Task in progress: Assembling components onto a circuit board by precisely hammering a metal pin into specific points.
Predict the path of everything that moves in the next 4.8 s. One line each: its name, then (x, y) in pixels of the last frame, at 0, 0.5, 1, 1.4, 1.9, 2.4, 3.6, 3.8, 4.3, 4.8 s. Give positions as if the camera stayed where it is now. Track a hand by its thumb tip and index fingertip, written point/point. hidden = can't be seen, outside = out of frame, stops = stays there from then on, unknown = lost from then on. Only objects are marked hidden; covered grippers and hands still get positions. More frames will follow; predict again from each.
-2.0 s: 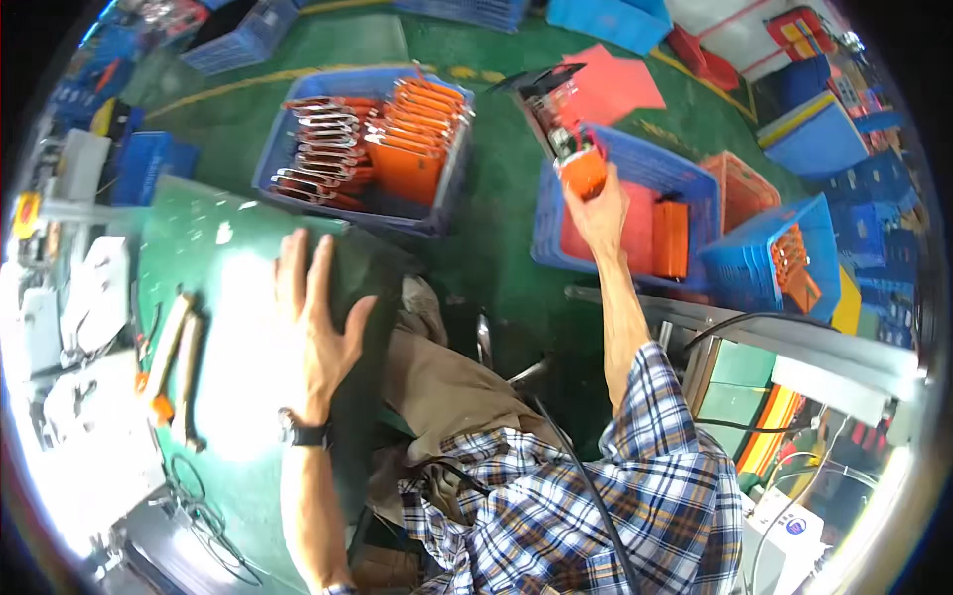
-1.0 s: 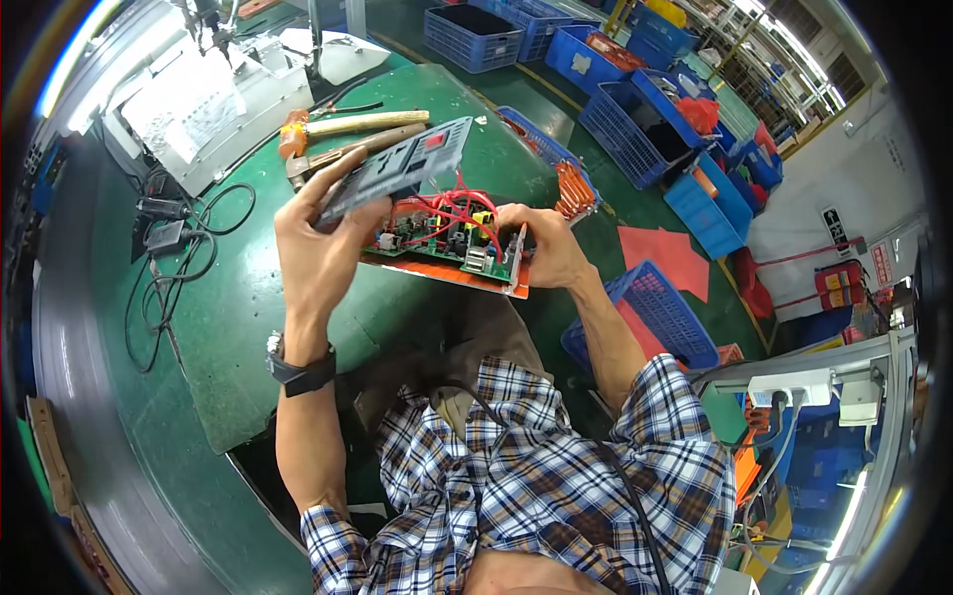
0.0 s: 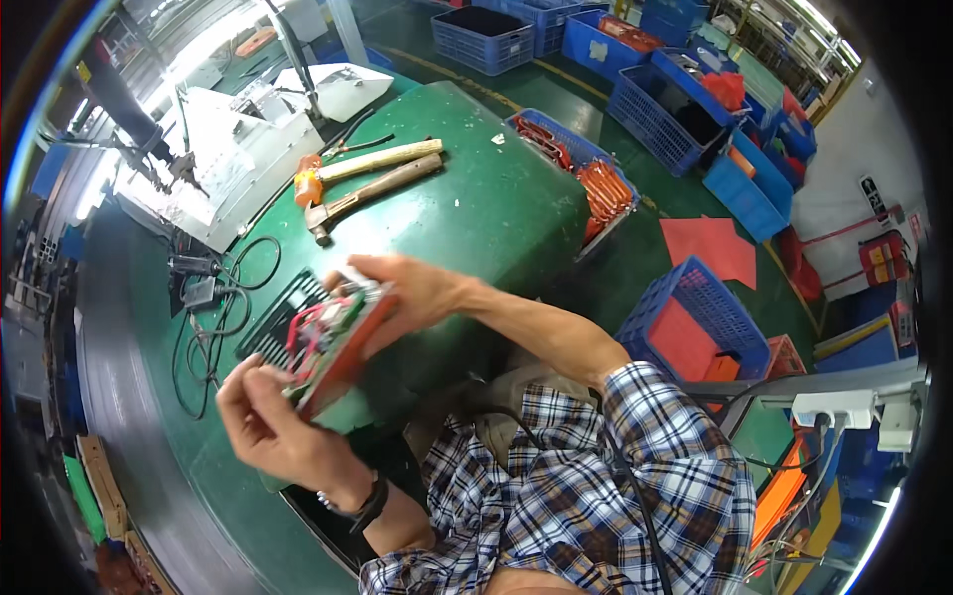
open orange inverter with circuit board and black cover: (331, 342) (298, 379) (320, 388) (335, 392) (336, 397) (307, 346) (310, 388) (309, 391) (301, 381) (243, 375)
claw hammer with dark wooden handle: (365, 195) (365, 195) (365, 195) (362, 204) (387, 241) (387, 241) (387, 241) (387, 241) (387, 241) hidden
long steel nail-like pin: hidden hidden hidden hidden (407, 171) (369, 136) (441, 299) (436, 301) (432, 298) (269, 253)
left hand: (251, 373)/(258, 357) (218, 402)/(231, 392) (270, 424)/(281, 416) (290, 455)/(299, 439) (278, 443)/(282, 441) (291, 375)/(266, 359) (365, 400)/(340, 397) (366, 401)/(341, 398) (353, 395)/(331, 387) (259, 319)/(202, 260)
right hand: (370, 356)/(335, 286) (348, 202)/(343, 192) (282, 221)/(278, 213) (353, 221)/(343, 204) (395, 187)/(381, 176) (377, 154)/(371, 138) (401, 331)/(420, 321) (398, 323)/(401, 321) (382, 351)/(397, 327) (274, 298)/(281, 293)

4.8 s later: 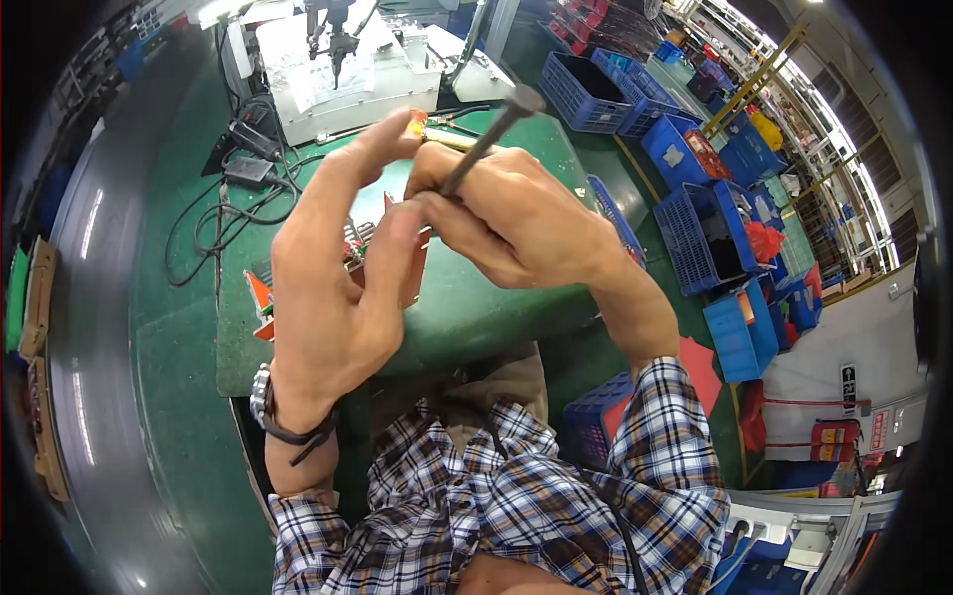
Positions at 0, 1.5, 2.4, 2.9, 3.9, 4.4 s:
open orange inverter with circuit board and black cover: (354, 256) (252, 307) stops
claw hammer with dark wooden handle: hidden (473, 220) hidden (657, 12) (570, 78) (687, 55)
long steel nail-like pin: (465, 168) (398, 117) (451, 137) (439, 127) (429, 135) (420, 133)
left hand: (414, 215)/(416, 128) (412, 142)/(429, 155) (444, 171)/(450, 184) (425, 170)/(430, 172) (426, 166)/(430, 172) (415, 174)/(428, 170)
right hand: (427, 207)/(431, 206) (459, 228)/(475, 220) (729, 34)/(721, 8) (658, 78)/(637, 55) (667, 113)/(637, 82) (561, 87)/(553, 22)

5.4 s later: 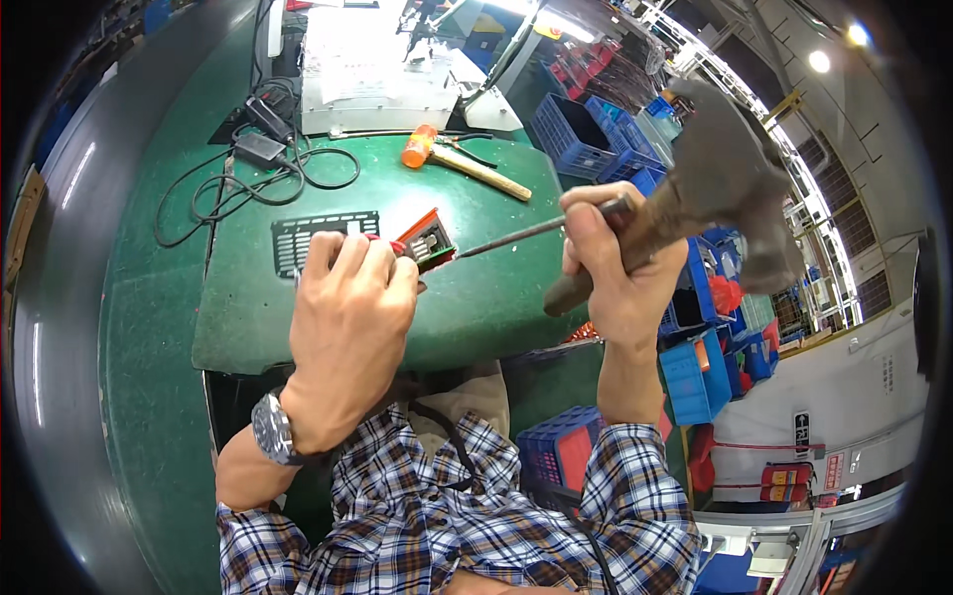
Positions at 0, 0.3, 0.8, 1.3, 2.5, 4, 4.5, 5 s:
open orange inverter with circuit board and black cover: (408, 247) (393, 260) (389, 237) (314, 238) (361, 266) (378, 223) (379, 219) (409, 254)
claw hammer with dark wooden handle: (666, 216) (695, 284) (674, 243) (605, 138) (794, 147) (572, 92) (600, 69) (698, 217)
long steel nail-like pin: (543, 228) (561, 264) (534, 227) (498, 158) (453, 132) (475, 154) (468, 153) (566, 211)
left hand: (408, 287)/(396, 282) (422, 310)/(404, 313) (408, 267)/(407, 233) (462, 191)/(474, 176) (428, 163)/(444, 151) (358, 251)/(346, 237) (387, 263)/(368, 269) (428, 299)/(409, 313)
right hand: (575, 204)/(562, 203) (603, 257)/(592, 250) (573, 214)/(559, 209) (526, 132)/(517, 133) (735, 122)/(730, 134) (482, 108)/(484, 116) (505, 83)/(516, 102) (658, 185)/(641, 194)

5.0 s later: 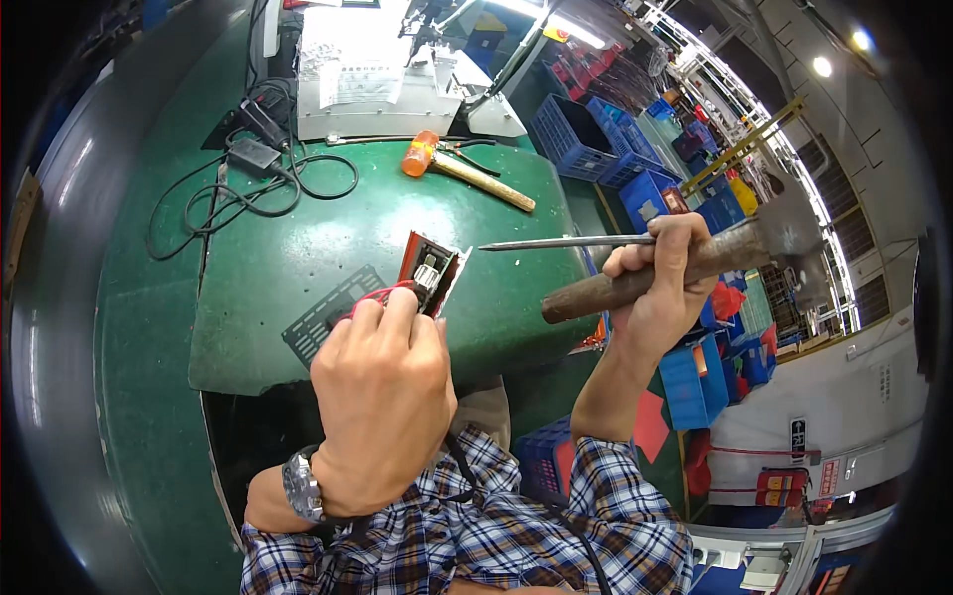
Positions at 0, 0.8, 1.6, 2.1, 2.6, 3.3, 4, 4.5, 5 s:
open orange inverter with circuit board and black cover: (414, 284) (465, 242) (510, 245) (525, 240) (534, 241) (507, 282) stops
claw hammer with dark wooden handle: (718, 254) (720, 255) (727, 293) (728, 307) (722, 305) (697, 271) (731, 243) (854, 271) (692, 229)
long steel nail-like pin: (581, 241) (590, 236) (624, 266) (631, 271) (627, 269) (621, 234) (604, 198) (626, 199) (625, 202)
left hand: (433, 333)/(414, 347) (470, 286)/(457, 296) (494, 299)/(489, 293) (503, 294)/(493, 293) (509, 296)/(496, 292) (620, 249)/(585, 240) (612, 212)/(570, 224) (634, 217)/(583, 230) (638, 216)/(590, 236)
right hand: (679, 219)/(660, 226) (687, 225)/(667, 231) (711, 263)/(692, 268) (708, 274)/(693, 282) (693, 271)/(679, 278) (637, 242)/(652, 221) (720, 256)/(724, 244) (790, 233)/(784, 232) (751, 236)/(752, 227)

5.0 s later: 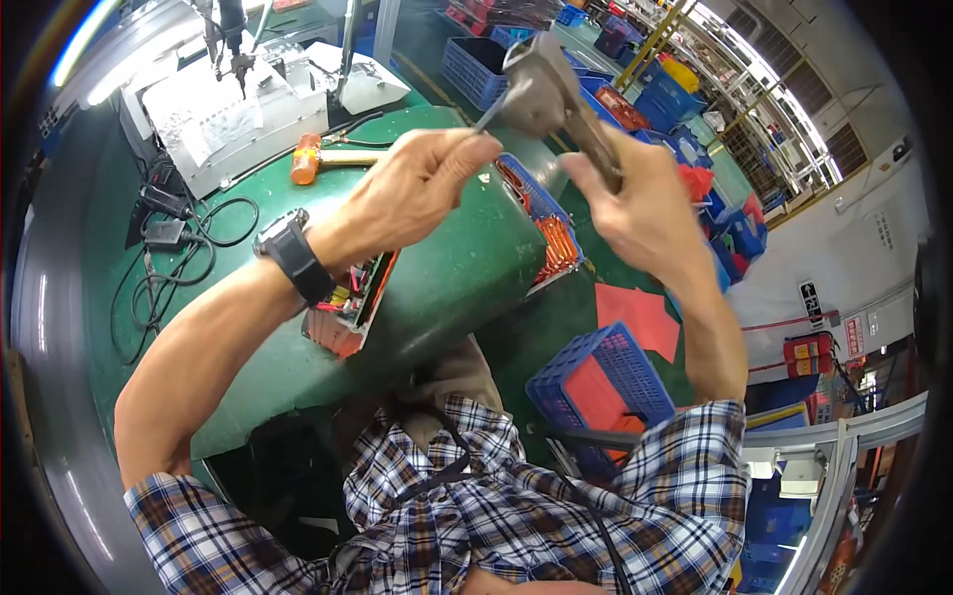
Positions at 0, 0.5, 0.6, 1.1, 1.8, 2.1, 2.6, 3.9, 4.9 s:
open orange inverter with circuit board and black cover: (351, 296) (351, 296) (351, 296) (351, 296) (351, 296) (351, 296) (329, 298) (315, 300) (306, 299)
claw hammer with dark wooden handle: (581, 126) (662, 83) (755, 95) (555, 117) (526, 95) (538, 70) (599, 122) (607, 191) (589, 191)
long steel nail-like pin: (478, 129) (439, 112) (453, 116) (460, 123) (432, 119) (424, 140) (469, 175) (460, 199) (444, 188)
left hand: (494, 140)/(458, 182) (461, 126)/(420, 168) (474, 132)/(427, 164) (471, 140)/(429, 179) (447, 135)/(410, 175) (375, 146)/(385, 130) (407, 253)/(409, 204) (366, 251)/(371, 209) (351, 237)/(366, 198)
right hand: (660, 109)/(660, 97) (596, 93)/(605, 99) (688, 55)/(690, 88) (627, 112)/(647, 111) (449, 119)/(469, 126) (447, 87)/(457, 122) (501, 132)/(503, 148) (546, 166)/(526, 177) (531, 167)/(514, 172)

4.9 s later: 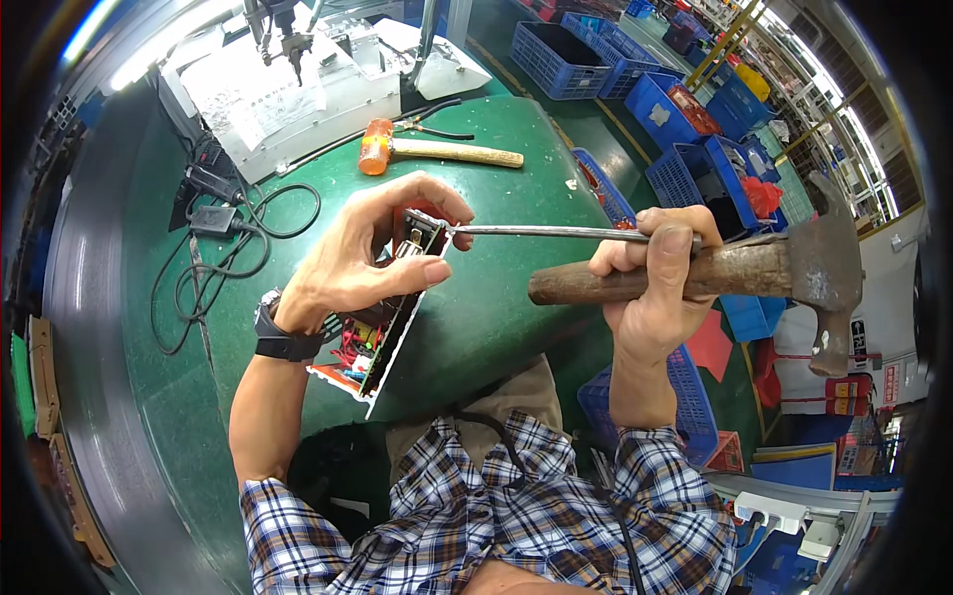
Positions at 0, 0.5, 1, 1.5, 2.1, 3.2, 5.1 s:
open orange inverter with circuit board and black cover: (377, 315) (376, 316) (368, 308) (411, 299) stops
claw hammer with dark wooden handle: (730, 269) (732, 276) (718, 320) (612, 246) (784, 199) (555, 31) (663, 11)
long steel nail-like pin: (569, 232) (567, 235) (557, 249) (544, 194) (531, 144) (404, 109) (405, 103)
left hand: (446, 270)/(460, 218) (447, 269)/(458, 214) (437, 261)/(456, 206) (525, 238)/(534, 236) (530, 165)/(521, 180) (432, 133)/(430, 152) (419, 116)/(418, 147)
right hand: (677, 231)/(647, 223) (665, 235)/(639, 224) (609, 259)/(607, 251) (561, 248)/(569, 186) (724, 192)/(728, 170) (594, 55)/(605, 63) (599, 44)/(622, 65)

